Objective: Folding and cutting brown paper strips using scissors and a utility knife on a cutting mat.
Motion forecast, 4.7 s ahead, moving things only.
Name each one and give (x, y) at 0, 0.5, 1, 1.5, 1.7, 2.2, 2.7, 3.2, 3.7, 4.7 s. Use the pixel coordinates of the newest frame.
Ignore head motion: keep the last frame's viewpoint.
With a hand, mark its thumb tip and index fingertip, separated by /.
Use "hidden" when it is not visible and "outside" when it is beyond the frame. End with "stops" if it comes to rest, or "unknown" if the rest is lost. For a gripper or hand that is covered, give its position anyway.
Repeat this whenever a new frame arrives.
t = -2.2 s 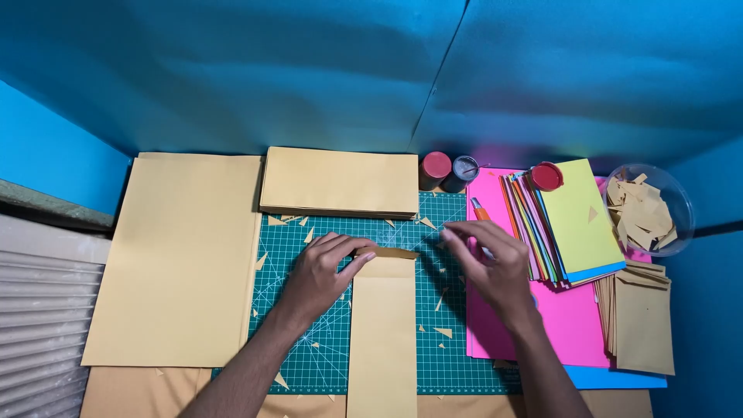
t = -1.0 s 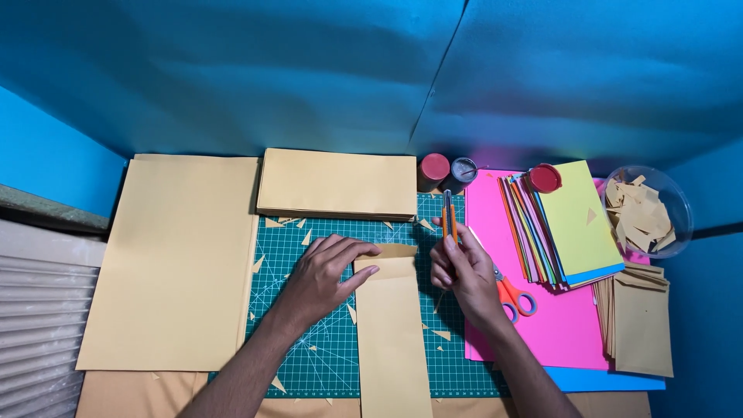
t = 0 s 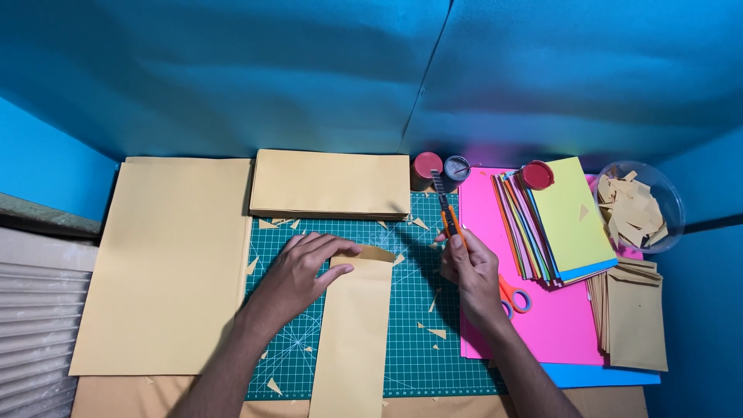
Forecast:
brown paper envelope strip: (353, 334) (348, 333) (343, 337) (344, 342) (343, 341) (347, 345) (333, 344) (323, 345) stops
orange utility knife: (450, 221) (427, 274) (415, 275) (416, 276) (414, 269) (414, 263) (412, 272) (408, 283) (413, 274) (403, 272)
left hand: (352, 269)/(358, 249) (332, 258)/(349, 242) (328, 275)/(360, 251) (362, 312)/(368, 262) (371, 302)/(373, 264) (377, 304)/(381, 261) (373, 322)/(379, 268) (365, 333)/(377, 282) stops
right hand: (457, 236)/(434, 239) (440, 284)/(431, 265) (424, 290)/(424, 268) (428, 290)/(425, 266) (430, 285)/(420, 258) (428, 279)/(420, 253) (428, 285)/(415, 261) (429, 297)/(410, 272) (436, 288)/(414, 265) (428, 287)/(401, 263)

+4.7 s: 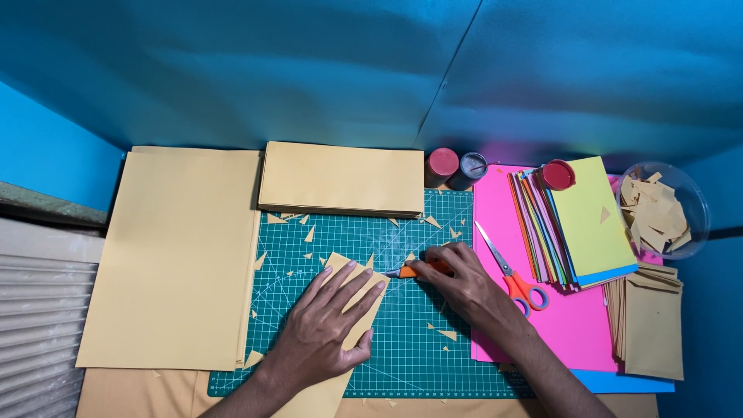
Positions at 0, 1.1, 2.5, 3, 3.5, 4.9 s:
orange utility knife: (412, 271) (396, 263) (381, 257) (376, 255) (370, 250) (505, 220)
left hand: (371, 334)/(383, 282) (370, 334)/(381, 285) (371, 334)/(367, 278) (370, 333)/(366, 278) (371, 333)/(366, 279) (336, 260)/(336, 252)
right hand: (437, 287)/(411, 262) (420, 273)/(393, 252) (405, 270)/(379, 248) (399, 269)/(376, 247) (391, 269)/(373, 242) (508, 269)/(517, 211)

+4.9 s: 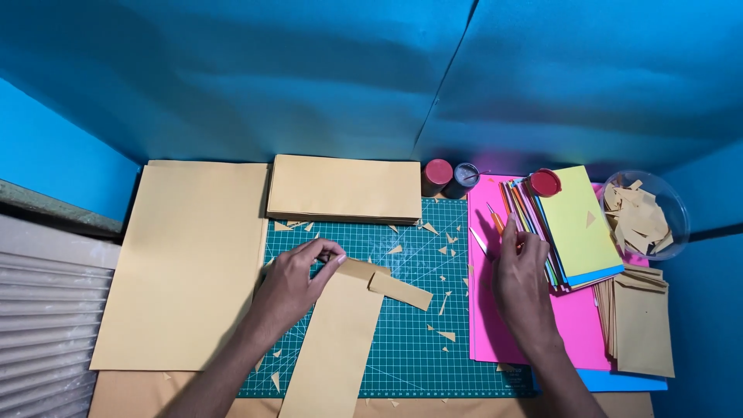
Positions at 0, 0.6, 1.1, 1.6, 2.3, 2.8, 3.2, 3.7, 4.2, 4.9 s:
brown paper envelope strip: (338, 340) (370, 326) (375, 319) (381, 320) (382, 320) (378, 324) (377, 328) (379, 328) (378, 336) (380, 340)
orange utility knife: (498, 224) (502, 240) stops
small rectangular brown paper offcut: (401, 290) (398, 265) hidden hidden hidden hidden (424, 239) stops
left hand: (340, 263)/(341, 256) (343, 245)/(345, 235) (340, 240)/(342, 228) (346, 252)/(345, 240) (345, 250)/(348, 241) (349, 256)/(349, 240) (353, 261)/(353, 245) (351, 262)/(352, 250) (359, 269)/(359, 259) (359, 274)/(360, 268)
right hand: (503, 272)/(509, 216) (402, 277)/(409, 244) (406, 260)/(405, 241) (402, 251)/(396, 243) (395, 257)/(394, 243) (400, 257)/(398, 238) (400, 266)/(395, 237) (403, 250)/(390, 247) (404, 252)/(390, 251) (394, 262)/(385, 261)

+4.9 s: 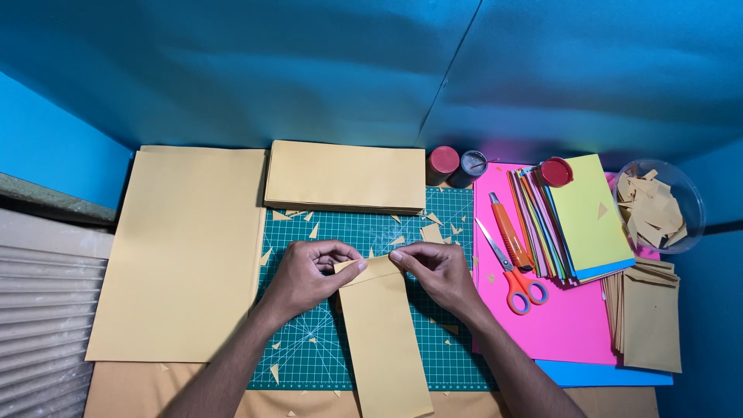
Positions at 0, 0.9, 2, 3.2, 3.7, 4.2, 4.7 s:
brown paper envelope strip: (381, 334) (376, 345) (395, 329) (382, 323) (377, 324) (388, 265) (340, 200)
left hand: (359, 267)/(361, 260) (369, 267)/(372, 264) (344, 259)/(346, 263) (350, 250)/(355, 248) (355, 257)/(358, 244) (371, 281)/(367, 266) (352, 250)/(296, 198)
right hand: (396, 255)/(387, 253) (381, 267)/(376, 271) (406, 247)/(399, 251) (421, 236)/(401, 235) (433, 231)/(397, 243) (407, 251)/(404, 245) (396, 258)/(390, 245)

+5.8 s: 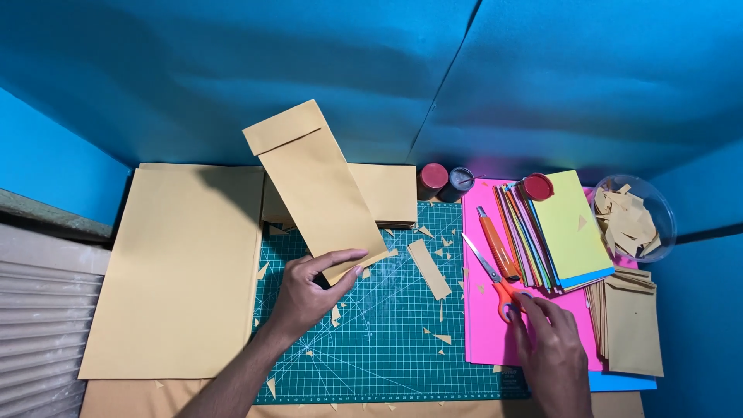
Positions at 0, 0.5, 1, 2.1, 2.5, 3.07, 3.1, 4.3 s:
brown paper envelope strip: (318, 195) (301, 197) (277, 196) (295, 207) (297, 207) (298, 206) (298, 205) (305, 210)
orange-handled scissors: (500, 286) (489, 294) (391, 271) (379, 281) stops
left hand: (360, 274)/(364, 253) (355, 270)/(355, 247) (345, 263)/(342, 243) (359, 275)/(350, 251) (359, 276)/(350, 250) (359, 274)/(350, 249) (359, 274)/(349, 248) (360, 279)/(355, 254)
right hand: (511, 321)/(519, 293) (492, 325)/(488, 293) (378, 300)/(378, 282) (368, 315)/(364, 295) (367, 316)/(365, 300) (365, 320)/(365, 303) (365, 320)/(365, 304) (384, 317)/(370, 302)

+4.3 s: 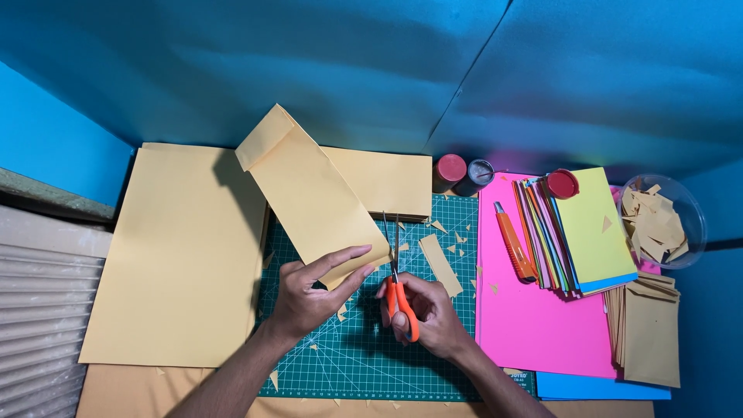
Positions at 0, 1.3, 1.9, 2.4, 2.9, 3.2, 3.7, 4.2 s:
brown paper envelope strip: (313, 200) (323, 210) (335, 216) (335, 215) (340, 214) (339, 214) (325, 207) (318, 206)
orange-handled scissors: (395, 280) (398, 283) (442, 259) (440, 264) (442, 262) (442, 260) (415, 275) (395, 295)
left hand: (369, 276)/(366, 249) (370, 279)/(367, 251) (378, 290)/(381, 264) (377, 290)/(384, 263) (379, 290)/(383, 259) (377, 283)/(386, 262) (372, 280)/(369, 252) (371, 274)/(364, 248)
right hand: (394, 318)/(379, 299) (402, 320)/(378, 302) (402, 280)/(416, 262) (401, 278)/(411, 266) (402, 279)/(413, 267) (398, 282)/(411, 264) (398, 307)/(399, 303) (386, 341)/(379, 324)

